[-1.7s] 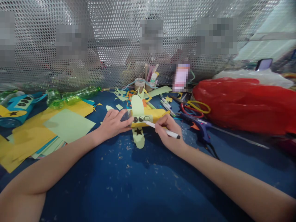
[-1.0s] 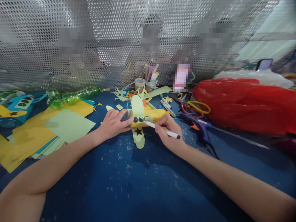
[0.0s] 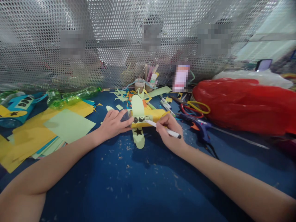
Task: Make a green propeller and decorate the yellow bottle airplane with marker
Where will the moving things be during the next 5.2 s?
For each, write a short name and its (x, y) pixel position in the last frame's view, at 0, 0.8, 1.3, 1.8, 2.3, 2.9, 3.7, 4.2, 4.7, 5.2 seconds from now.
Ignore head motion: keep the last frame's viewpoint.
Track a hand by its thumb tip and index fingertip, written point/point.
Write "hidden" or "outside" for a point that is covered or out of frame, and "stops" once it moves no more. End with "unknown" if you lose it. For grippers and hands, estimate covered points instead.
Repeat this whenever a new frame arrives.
white marker with black end: (163, 129) (162, 128) (161, 128) (161, 129) (163, 129) (163, 129) (164, 129) (168, 126) stops
right hand: (157, 124)/(161, 127) (155, 123)/(160, 127) (154, 124)/(159, 127) (154, 124)/(159, 128) (156, 123)/(161, 127) (156, 124)/(161, 127) (157, 124)/(162, 127) (163, 120)/(166, 125) stops

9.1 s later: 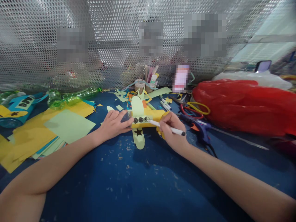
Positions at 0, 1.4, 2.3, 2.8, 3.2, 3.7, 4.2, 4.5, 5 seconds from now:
right hand: (161, 122)/(164, 126) (162, 121)/(166, 125) (157, 121)/(156, 120) (155, 122)/(158, 123) (154, 122)/(158, 123) (154, 121)/(161, 126) stops

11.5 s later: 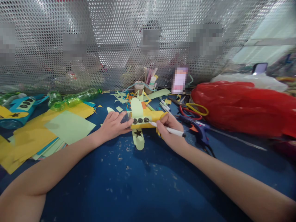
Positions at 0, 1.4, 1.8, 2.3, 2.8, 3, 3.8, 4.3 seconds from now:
yellow bottle airplane with green wings: (143, 120) (143, 120) (143, 120) (143, 120) (143, 119) (143, 120) (140, 114) (132, 107)
white marker with black end: (167, 129) (166, 130) (169, 128) (168, 129) (168, 129) (168, 130) (157, 145) (159, 129)
left hand: (131, 128)/(130, 120) (132, 128)/(130, 120) (131, 128)/(131, 120) (131, 129)/(131, 120) (131, 128)/(131, 120) (131, 128)/(131, 120) (128, 122)/(128, 108) (129, 119)/(118, 113)
right hand: (157, 121)/(163, 126) (155, 122)/(162, 127) (159, 120)/(164, 126) (157, 121)/(163, 126) (157, 120)/(163, 125) (157, 121)/(163, 127) (147, 141)/(146, 143) (150, 125)/(148, 126)

